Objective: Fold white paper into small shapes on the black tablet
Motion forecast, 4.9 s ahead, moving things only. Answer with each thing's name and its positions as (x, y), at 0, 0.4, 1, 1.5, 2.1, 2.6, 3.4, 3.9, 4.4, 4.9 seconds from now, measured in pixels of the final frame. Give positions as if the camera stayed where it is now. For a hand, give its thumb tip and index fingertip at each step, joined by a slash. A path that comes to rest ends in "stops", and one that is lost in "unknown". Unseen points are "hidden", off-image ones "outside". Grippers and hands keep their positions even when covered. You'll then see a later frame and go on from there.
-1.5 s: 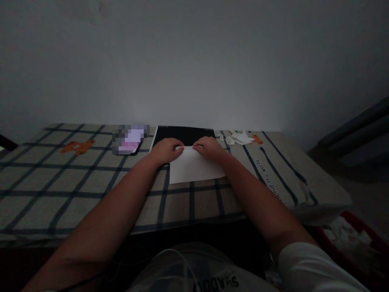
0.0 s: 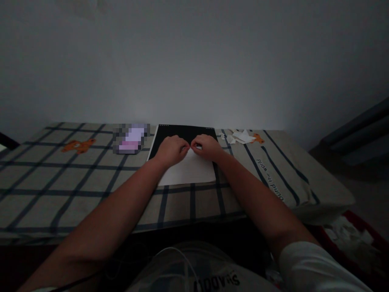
white paper sheet: (188, 166) (187, 167) (182, 162) (181, 162) (187, 162) (192, 161) (195, 163) (189, 158) (195, 164) (197, 162)
left hand: (187, 148)/(188, 149) (189, 149)/(189, 150) (184, 146)/(184, 147) (181, 145)/(182, 146) (184, 146)/(185, 147) (181, 145)/(182, 145) (185, 147)/(185, 146) (178, 142)/(179, 143) (185, 147)/(186, 146) (179, 143)/(179, 143)
right hand: (194, 148)/(192, 148) (195, 150)/(193, 150) (204, 147)/(203, 147) (206, 141)/(205, 141) (193, 145)/(193, 147) (199, 145)/(198, 147) (195, 145)/(193, 147) (208, 142)/(207, 144) (191, 146)/(191, 148) (195, 144)/(193, 146)

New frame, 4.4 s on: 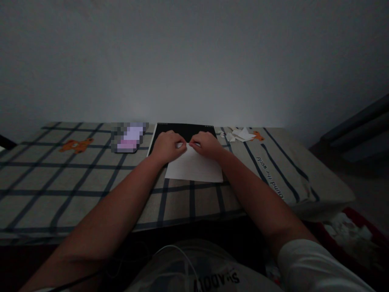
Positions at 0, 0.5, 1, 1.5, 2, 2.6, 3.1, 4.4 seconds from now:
white paper sheet: (194, 162) (196, 160) (199, 156) (191, 156) (187, 163) (191, 163) (196, 167) (190, 166)
left hand: (184, 145)/(185, 145) (178, 141)/(178, 142) (179, 135)/(179, 137) (177, 133)/(177, 139) (177, 134)/(177, 135) (182, 136)/(182, 136) (186, 139)/(185, 142) (182, 135)/(182, 137)
right hand: (191, 145)/(190, 146) (194, 142)/(193, 144) (199, 138)/(197, 140) (200, 141)/(202, 145) (197, 148)/(201, 152) (197, 140)/(198, 145) (195, 136)/(195, 140) (200, 137)/(199, 139)

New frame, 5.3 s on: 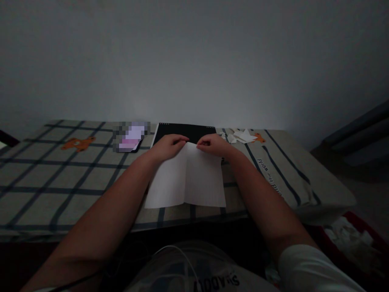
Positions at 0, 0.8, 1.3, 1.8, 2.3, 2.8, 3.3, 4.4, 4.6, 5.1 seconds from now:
white paper sheet: (186, 171) (191, 178) (193, 178) (192, 180) (192, 180) (192, 180) (192, 180) stops
left hand: (185, 143)/(189, 142) (189, 147)/(189, 150) stops
right hand: (198, 147)/(197, 149) (193, 148)/(193, 149) (193, 148)/(193, 149) (192, 149)/(193, 149) (193, 148)/(193, 148) (192, 149)/(193, 149) stops

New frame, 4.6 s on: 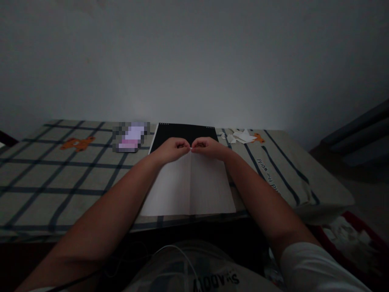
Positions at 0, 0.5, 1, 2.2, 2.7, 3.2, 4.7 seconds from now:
white paper sheet: (190, 180) (189, 179) (190, 181) (191, 177) (194, 163) (193, 157) (191, 157)
left hand: (189, 150)/(189, 152) (189, 148)/(187, 151) (192, 151)/(188, 154) (189, 150)/(188, 153) (190, 147)/(192, 144) (188, 149)/(188, 143) (186, 148)/(187, 140)
right hand: (191, 151)/(192, 151) (190, 151)/(192, 152) (190, 154)/(193, 153) (191, 153)/(193, 154) (197, 144)/(194, 138) (194, 148)/(191, 140) (192, 149)/(191, 140)

